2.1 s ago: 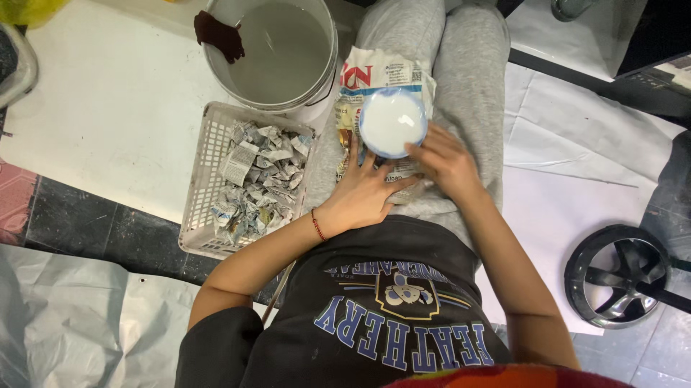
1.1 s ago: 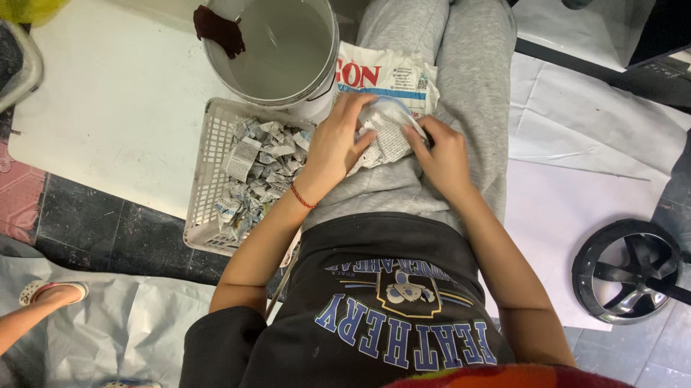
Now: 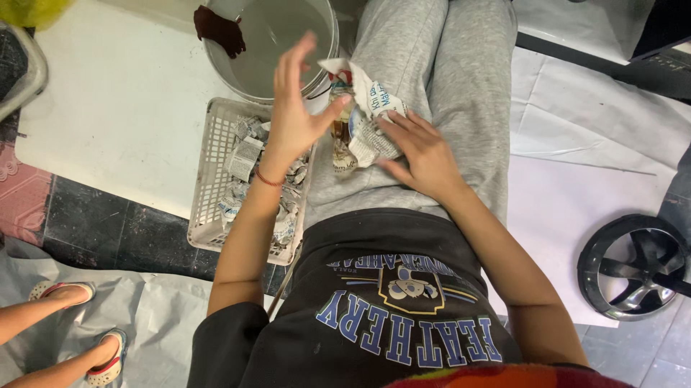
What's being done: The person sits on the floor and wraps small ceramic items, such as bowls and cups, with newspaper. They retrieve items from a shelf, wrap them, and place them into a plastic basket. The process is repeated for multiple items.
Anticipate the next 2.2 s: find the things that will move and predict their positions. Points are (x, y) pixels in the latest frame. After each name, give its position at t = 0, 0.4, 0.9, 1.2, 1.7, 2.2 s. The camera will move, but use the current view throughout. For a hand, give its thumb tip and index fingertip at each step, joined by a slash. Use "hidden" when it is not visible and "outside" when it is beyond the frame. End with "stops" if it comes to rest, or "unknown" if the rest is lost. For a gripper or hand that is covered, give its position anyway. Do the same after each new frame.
small newspaper sheet with red lettering: (365, 119) (372, 127) (372, 126) (379, 123) (383, 121) (379, 125)
left hand: (343, 94)/(336, 68) (367, 129)/(379, 110) (351, 179)/(363, 129) (365, 149)/(367, 136) (377, 127)/(368, 96) (369, 125)/(354, 94)
right hand: (376, 162)/(380, 123) (382, 163)/(376, 144) (382, 153)/(374, 122) (382, 160)/(376, 130) (383, 142)/(400, 119) (388, 160)/(377, 140)

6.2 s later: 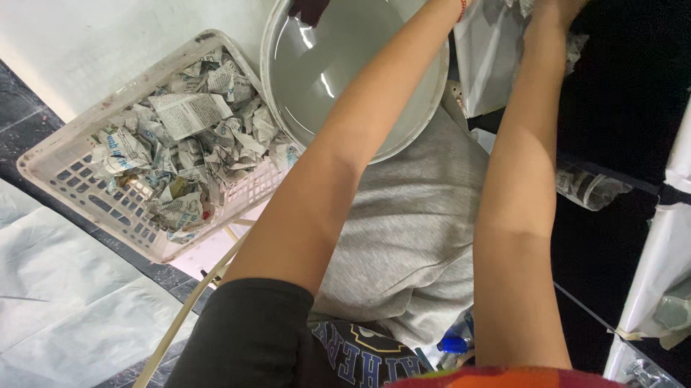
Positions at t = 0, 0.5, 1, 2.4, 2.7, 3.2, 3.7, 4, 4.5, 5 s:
large newspaper sheet with red masthead: hidden hidden hidden hidden hidden hidden hidden (237, 143) (199, 193) (215, 180)
crumpled newspaper scrap: (191, 113) (191, 113) (191, 113) (164, 127) (167, 147) (147, 149) (185, 129) (171, 130) stops

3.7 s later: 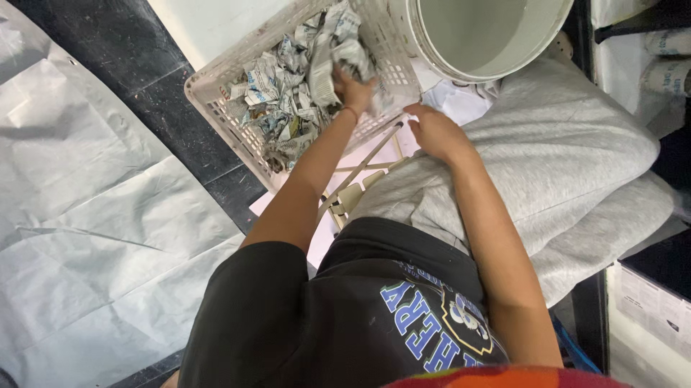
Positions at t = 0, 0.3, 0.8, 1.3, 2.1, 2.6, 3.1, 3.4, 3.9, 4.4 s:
large newspaper sheet with red masthead: hidden (361, 84) (361, 93) (364, 93) (432, 50) (430, 59) (421, 73) (417, 98) (547, 224) (549, 214)
crumpled newspaper scrap: (322, 67) (308, 70) (308, 70) (308, 70) (308, 70) (308, 70) (308, 70) hidden hidden hidden
left hand: (379, 71)/(330, 58) (343, 57)/(320, 59) (369, 86)/(348, 73) (302, 74)/(297, 61) (427, 108)/(424, 99) (435, 103)/(432, 92) (370, 126)/(366, 123) (387, 133)/(387, 81) (573, 156)/(573, 138) (616, 175)/(627, 165)
right hand: (412, 124)/(407, 109) (413, 123)/(410, 111) (374, 119)/(387, 70) (419, 83)/(413, 73) (475, 63)/(473, 50) (473, 72)/(469, 58) (460, 84)/(454, 74) (444, 128)/(464, 103) (573, 276)/(598, 285) (547, 278)/(539, 262)

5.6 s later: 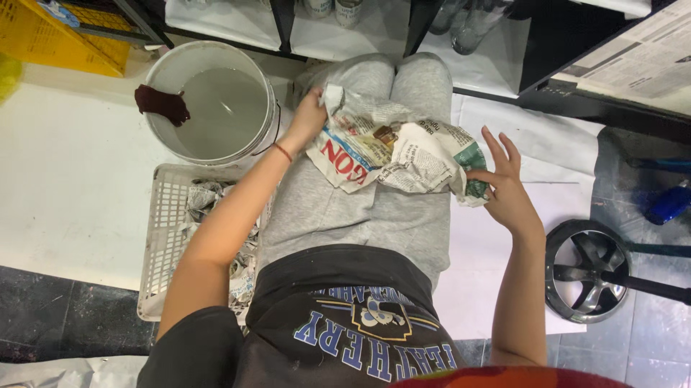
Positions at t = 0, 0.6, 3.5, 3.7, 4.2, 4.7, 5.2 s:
large newspaper sheet with red masthead: (394, 149) (369, 150) (407, 119) (387, 125) (367, 124) (399, 124) (415, 130)
tall clear glass: hidden hidden hidden (522, 127) (413, 140) (430, 117) (444, 131)
left hand: (331, 99)/(328, 92) (325, 109)/(321, 95) (417, 164)/(447, 154) (399, 200)/(433, 178) (419, 195)/(437, 179) (399, 200)/(416, 194) (395, 201)/(404, 198)
right hand: (481, 189)/(462, 178) (390, 217)/(393, 193) (521, 117)/(534, 106) (549, 150)/(566, 149) (456, 146)/(465, 153) (470, 122)/(482, 122) (491, 139)/(490, 138)

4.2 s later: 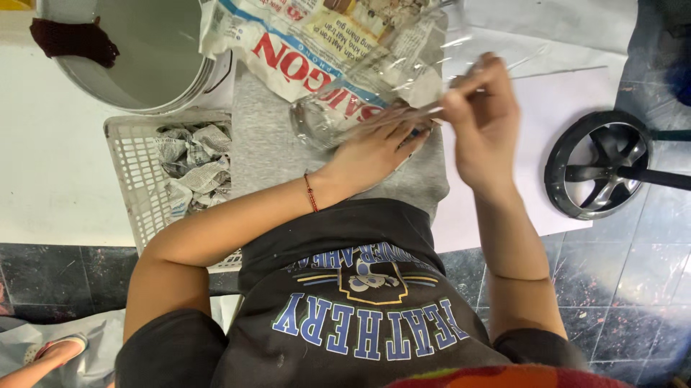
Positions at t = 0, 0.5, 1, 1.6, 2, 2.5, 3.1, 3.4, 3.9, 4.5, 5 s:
large newspaper sheet with red masthead: (329, 54) (372, 52) (396, 60) (382, 64) (375, 60) (381, 62) (381, 65) (387, 65) (393, 74) (383, 77) (379, 77)
tall clear glass: (389, 84) (414, 43) (434, 65) (417, 87) (417, 88) (419, 111) (405, 113) (402, 117) (400, 123) (388, 129) (384, 113)
left hand: (404, 149)/(427, 127) (378, 160)/(399, 150) (373, 160)/(384, 157) (386, 147)/(378, 80) (374, 144)/(378, 68) (353, 131)/(393, 89) (344, 115)/(383, 75) (356, 140)/(386, 104) (357, 168)/(354, 151) (356, 168)/(346, 161) (357, 138)/(341, 119)
right hand: (450, 91)/(464, 98) (473, 47)/(492, 45) (503, 77)/(503, 73) (451, 89)/(467, 86) (439, 116)/(481, 88) (490, 112)/(490, 116) (446, 146)/(450, 115) (401, 148)/(418, 87) (414, 149)/(429, 97) (408, 172)/(419, 113) (414, 134)/(410, 98)

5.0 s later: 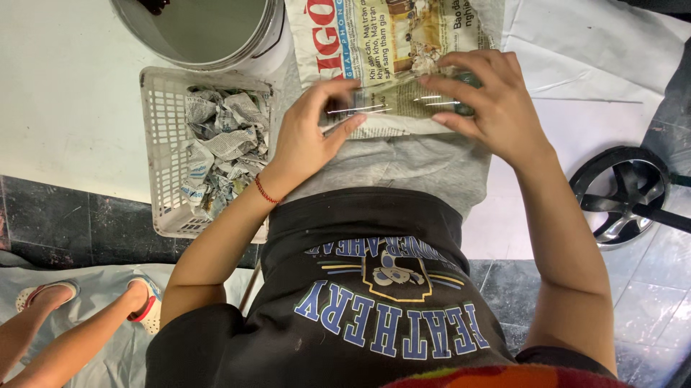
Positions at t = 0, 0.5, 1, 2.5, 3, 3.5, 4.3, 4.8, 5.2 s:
large newspaper sheet with red masthead: (394, 59) (395, 64) (400, 54) (410, 60) (398, 78) (392, 91) (419, 112) (395, 82) (410, 66)
left hand: (367, 124)/(350, 103) (386, 133)/(396, 91) (374, 100)/(389, 51) (365, 131)/(387, 68) (365, 134)/(372, 74) (358, 127)/(377, 58) (345, 56)/(317, 75) (371, 107)/(296, 38) (431, 74)/(425, 20)
right hand: (428, 123)/(426, 84) (432, 90)/(426, 64) (454, 14)/outside (390, 148)/(407, 78) (379, 142)/(402, 83) (389, 142)/(400, 70) (442, 128)/(442, 60) (422, 128)/(447, 52) (392, 135)/(435, 47)

